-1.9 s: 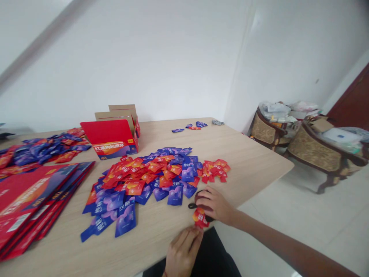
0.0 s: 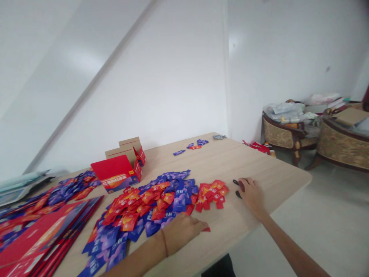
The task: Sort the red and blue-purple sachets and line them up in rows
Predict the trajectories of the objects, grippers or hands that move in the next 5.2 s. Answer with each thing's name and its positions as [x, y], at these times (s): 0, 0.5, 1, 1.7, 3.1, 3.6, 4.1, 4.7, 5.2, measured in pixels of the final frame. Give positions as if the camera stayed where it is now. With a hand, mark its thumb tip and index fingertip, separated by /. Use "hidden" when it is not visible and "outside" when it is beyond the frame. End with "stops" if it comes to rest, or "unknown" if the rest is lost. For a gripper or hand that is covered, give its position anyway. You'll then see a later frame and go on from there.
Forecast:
red sachet: [206, 229] [196, 190] [195, 188] stops
red sachet: [195, 148] [195, 148] [195, 148] [195, 148] [197, 148] [196, 146] [202, 197] [202, 233] [203, 237]
left hand: [199, 231]/[208, 230] [194, 189]/[200, 188] [190, 187]/[192, 188] [193, 179]/[194, 180] [199, 151]/[197, 149] [198, 148]/[197, 147] [202, 206]/[203, 193] [203, 243]/[203, 227] [199, 246]/[202, 235]

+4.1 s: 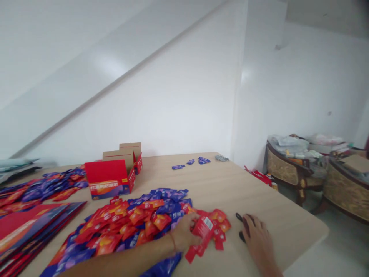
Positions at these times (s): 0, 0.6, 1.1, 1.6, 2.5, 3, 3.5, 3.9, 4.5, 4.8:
dark brush with loop handle: [246, 228] [248, 229] [249, 228] [251, 231] outside outside [210, 244] [218, 257] outside outside
red sachet: [203, 230] outside outside outside outside outside outside outside outside outside
left hand: [202, 243]/[205, 225] outside/[200, 273] outside outside outside outside outside outside outside outside
right hand: [248, 227]/[244, 218] [250, 228]/[247, 218] [247, 227]/[247, 212] [250, 231]/[248, 220] outside/[199, 274] outside [207, 244]/[201, 232] [213, 256]/[207, 239] outside outside/[198, 274]

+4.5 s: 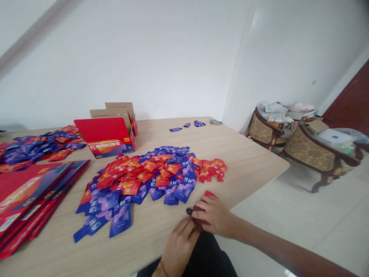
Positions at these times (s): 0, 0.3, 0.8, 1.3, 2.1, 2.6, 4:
dark brush with loop handle: [199, 215] [213, 196] [200, 211] [225, 175] [244, 166] stops
red sachet: [210, 196] [204, 209] [199, 217] [209, 206] [202, 211] hidden hidden
left hand: [197, 233]/[204, 228] [196, 233]/[204, 227] [196, 233]/[204, 227] [201, 232]/[206, 223] [223, 218]/[224, 212] [209, 184]/[210, 184] [207, 215]/[214, 208]
right hand: [199, 223]/[194, 216] [211, 199]/[206, 194] [200, 216]/[195, 209] [225, 174]/[221, 167] [244, 166]/[244, 161] stops

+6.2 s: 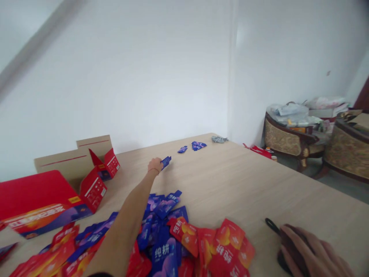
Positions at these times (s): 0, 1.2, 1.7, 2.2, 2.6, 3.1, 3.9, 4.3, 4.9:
dark brush with loop handle: hidden [297, 255] [295, 256] hidden outside hidden hidden hidden outside
left hand: [165, 164]/[162, 162] outside unknown

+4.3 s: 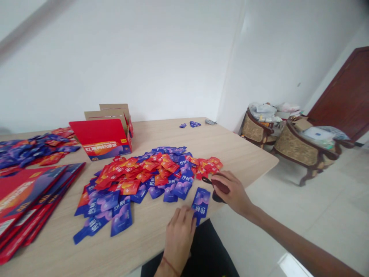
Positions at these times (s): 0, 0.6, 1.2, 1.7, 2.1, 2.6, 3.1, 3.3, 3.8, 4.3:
dark brush with loop handle: [220, 187] [201, 206] [195, 216] [215, 178] [238, 163] [239, 168] stops
blue-purple sachet: [201, 204] [196, 209] [202, 195] [202, 204] [206, 192] [203, 214] [207, 202] [193, 190] hidden hidden
left hand: [192, 220]/[196, 217] [194, 233]/[200, 227] [194, 231]/[199, 229] [196, 230]/[201, 226] [216, 210]/[210, 195] [217, 217]/[219, 213] [206, 201]/[208, 207] [189, 186]/[191, 191] [169, 143]/[173, 144] [167, 154]/[169, 150]
right hand: [216, 185]/[211, 179] [199, 207]/[195, 204] [194, 218]/[190, 216] [214, 177]/[211, 173] [237, 163]/[236, 160] [236, 165]/[235, 162] stops

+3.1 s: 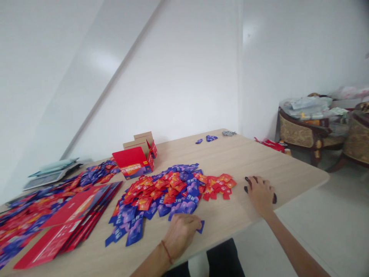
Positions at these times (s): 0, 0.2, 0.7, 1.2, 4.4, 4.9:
blue-purple sachet: [199, 226] [189, 211] hidden hidden hidden hidden
left hand: [198, 224]/[201, 232] [184, 206]/[188, 212] [172, 164]/[177, 163] [174, 173]/[176, 169] [200, 145]/[199, 143] [200, 146]/[198, 145]

